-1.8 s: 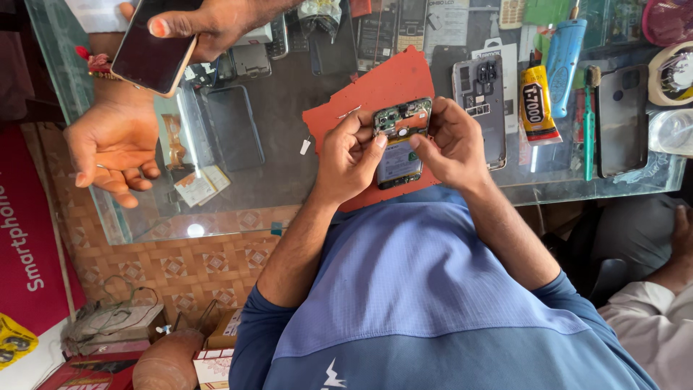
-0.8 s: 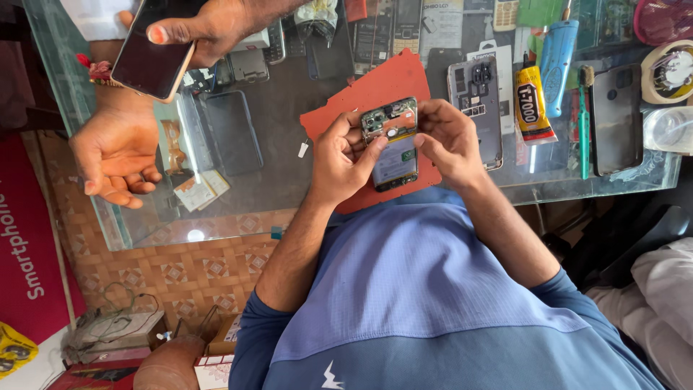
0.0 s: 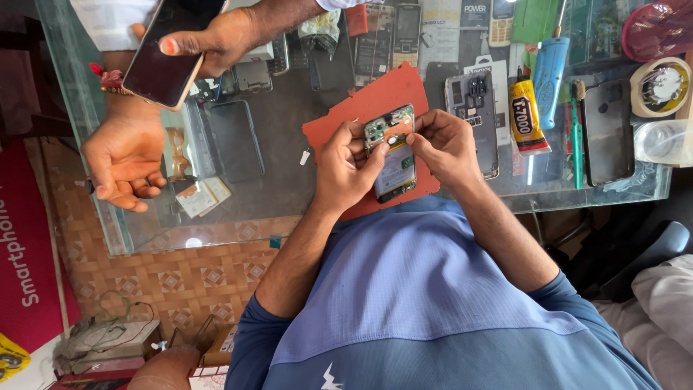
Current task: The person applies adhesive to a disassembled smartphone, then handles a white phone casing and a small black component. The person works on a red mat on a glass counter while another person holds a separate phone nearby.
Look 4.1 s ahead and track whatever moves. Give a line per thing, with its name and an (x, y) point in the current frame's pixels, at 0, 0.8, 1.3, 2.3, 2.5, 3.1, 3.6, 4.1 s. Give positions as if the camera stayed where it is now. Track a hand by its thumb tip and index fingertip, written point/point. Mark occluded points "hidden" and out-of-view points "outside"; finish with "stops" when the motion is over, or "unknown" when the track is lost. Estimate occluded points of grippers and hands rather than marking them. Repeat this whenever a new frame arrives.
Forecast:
left hand: (384, 148)/(376, 133) (372, 144)/(351, 117) (373, 148)/(372, 140) (372, 150)/(362, 129) (372, 154)/(367, 136) (376, 155)/(370, 142) stops
right hand: (408, 135)/(408, 129) (420, 161)/(407, 137) (411, 159)/(392, 145) (385, 150)/(390, 144) (386, 153)/(392, 148) (385, 149)/(390, 147) (385, 146)/(392, 143) (397, 150)/(394, 147)

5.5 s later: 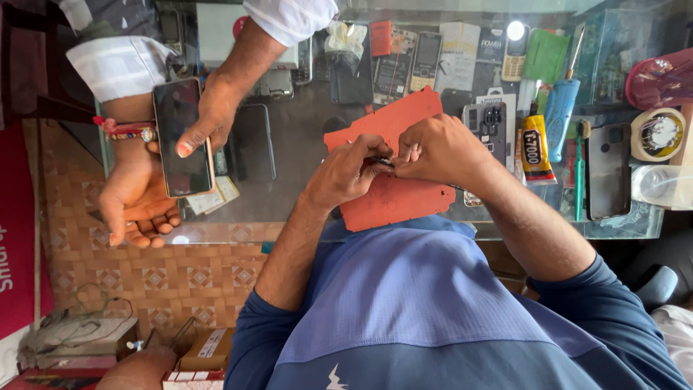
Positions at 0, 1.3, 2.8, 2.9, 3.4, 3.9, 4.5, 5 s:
disassembled smartphone: (396, 165) (406, 163) (415, 168) (415, 169) (403, 164) stops
left hand: (385, 164)/(380, 146) (383, 161)/(390, 149) (381, 166)/(390, 158) (381, 166)/(390, 158) (384, 162)/(386, 149) (380, 164)/(390, 157) stops
right hand: (399, 166)/(408, 158) (408, 158)/(408, 159) (417, 163)/(417, 164) stops

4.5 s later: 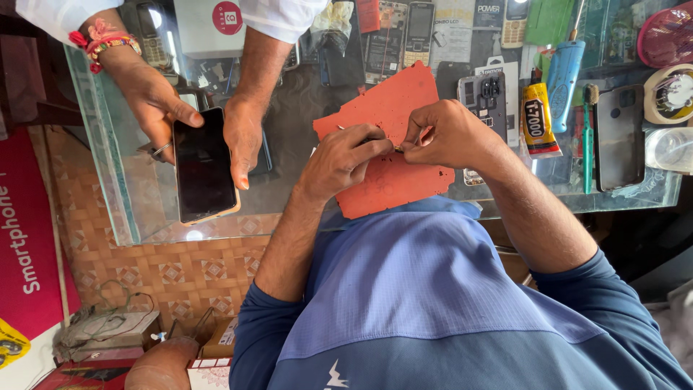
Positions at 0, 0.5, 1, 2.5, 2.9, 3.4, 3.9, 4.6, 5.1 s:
disassembled smartphone: (400, 149) (398, 149) (399, 150) (399, 152) (395, 142) (397, 139) (413, 121) (401, 142) (393, 150)
small white tube cap: (314, 151) (314, 151) hidden hidden hidden hidden hidden (358, 164) (376, 148)
left hand: (374, 151)/(388, 146) (374, 151)/(387, 146) (373, 150)/(387, 144) (362, 178)/(354, 119) (334, 133)/(333, 89) (321, 132)/(321, 116) (358, 206)/(352, 191) (352, 164)/(355, 165) (366, 142)/(379, 144)
right hand: (412, 152)/(413, 147) (412, 153)/(414, 147) (412, 153)/(413, 148) (417, 166)/(403, 145) (406, 163)/(390, 139) (418, 155)/(402, 135) (432, 139)/(422, 118) (409, 168)/(397, 144) (523, 125)/(557, 113)

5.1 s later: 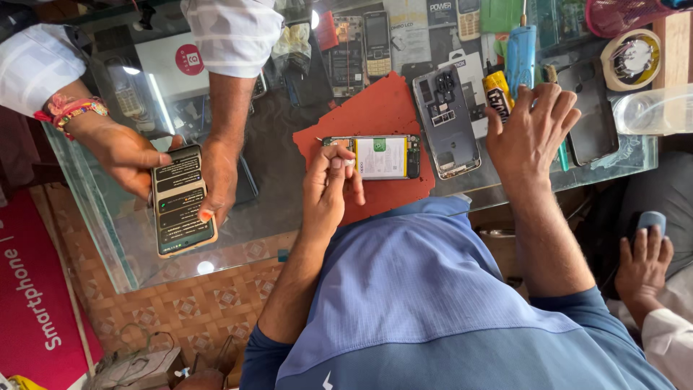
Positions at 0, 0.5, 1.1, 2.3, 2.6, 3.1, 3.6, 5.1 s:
yellow T-7000 adhesive tube: (499, 100) (441, 134) (355, 201) (363, 205) (363, 206) (362, 205) (369, 206) (582, 76)
small white tube cap: (350, 163) (365, 165) (385, 168) (401, 185) (401, 184) (399, 183) (392, 195) hidden
left hand: (340, 158)/(353, 158) (396, 176)/(392, 144) (368, 183)/(383, 158) (383, 193)/(363, 199) (383, 192)/(362, 199) (382, 192)/(362, 197) (388, 189)/(367, 198) (316, 167)/(292, 149)
right hand: (492, 115)/(522, 99) (440, 146)/(455, 143) (393, 172)/(391, 160) (405, 190)/(398, 179) (405, 190)/(399, 177) (403, 186)/(397, 177) (388, 199)/(395, 195) (570, 120)/(549, 139)

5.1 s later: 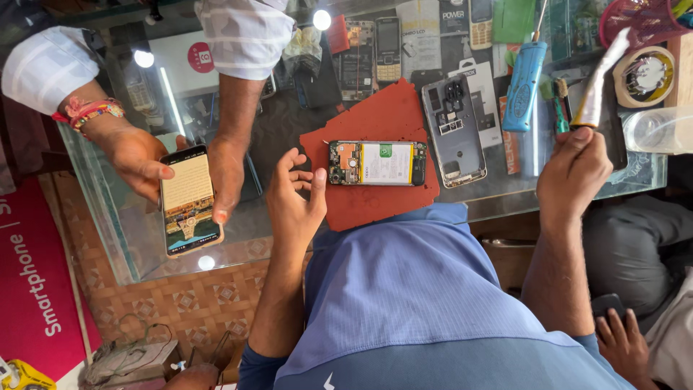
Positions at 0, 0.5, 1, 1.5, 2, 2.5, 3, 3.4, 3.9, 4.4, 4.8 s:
disassembled smartphone: (377, 164) (377, 164) (405, 155) (404, 167) stops
yellow T-7000 adhesive tube: (598, 85) (545, 93) (571, 87) stops
gray phone back cover: (454, 130) (454, 130) (454, 130) (454, 130) (474, 106) (471, 101) (485, 26) (490, 18) (486, 15) (494, 25) (494, 25)
blue electric rotary tool: (524, 87) (524, 87) (524, 87) (524, 87) (524, 87) (524, 87) (524, 87) (524, 87) (524, 87) (540, 80) (536, 92)
left hand: (324, 167)/(300, 148) (334, 169)/(317, 146) (351, 135)/(353, 127) (345, 128)/(339, 131) (331, 141)/(330, 138) (353, 137)/(357, 133) (376, 138)/(370, 136) (339, 150)/(338, 147) (330, 156)/(328, 153) stops
right hand: (584, 128)/(560, 147) (537, 140)/(547, 151) (409, 189)/(421, 131) (402, 194)/(402, 137) (445, 133)/(498, 95) (450, 126)/(500, 86) (465, 59)/(504, 18) (472, 31)/outside (474, 29)/outside (494, 116)/(512, 113) (497, 122)/(510, 117)

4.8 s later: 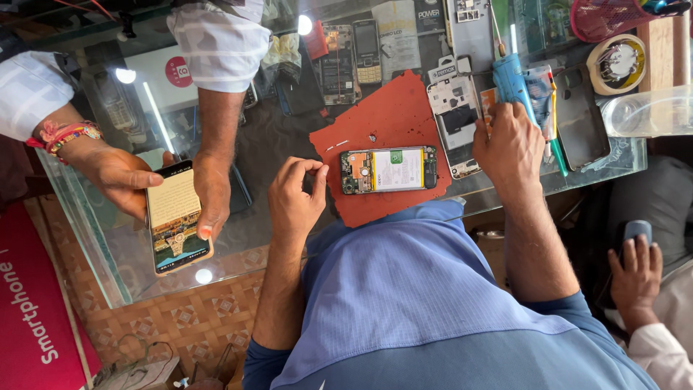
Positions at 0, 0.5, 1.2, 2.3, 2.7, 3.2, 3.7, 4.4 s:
white phone inner casing: (457, 126) (461, 128) (481, 132) (374, 188) (367, 186) (372, 184) stops
left hand: (325, 166)/(316, 166) (324, 166)/(315, 169) (325, 165)/(316, 167) (358, 173)/(360, 166) (353, 166)/(357, 158) (364, 173)/(355, 146) (365, 169)/(364, 150) (368, 167)/(367, 151)
right hand: (483, 122)/(495, 116) (482, 105)/(488, 103) (498, 106)/(501, 107) (389, 188)/(392, 172) (392, 189)/(386, 168) (397, 170)/(398, 163) (390, 173)/(398, 164) (391, 168)/(396, 161)

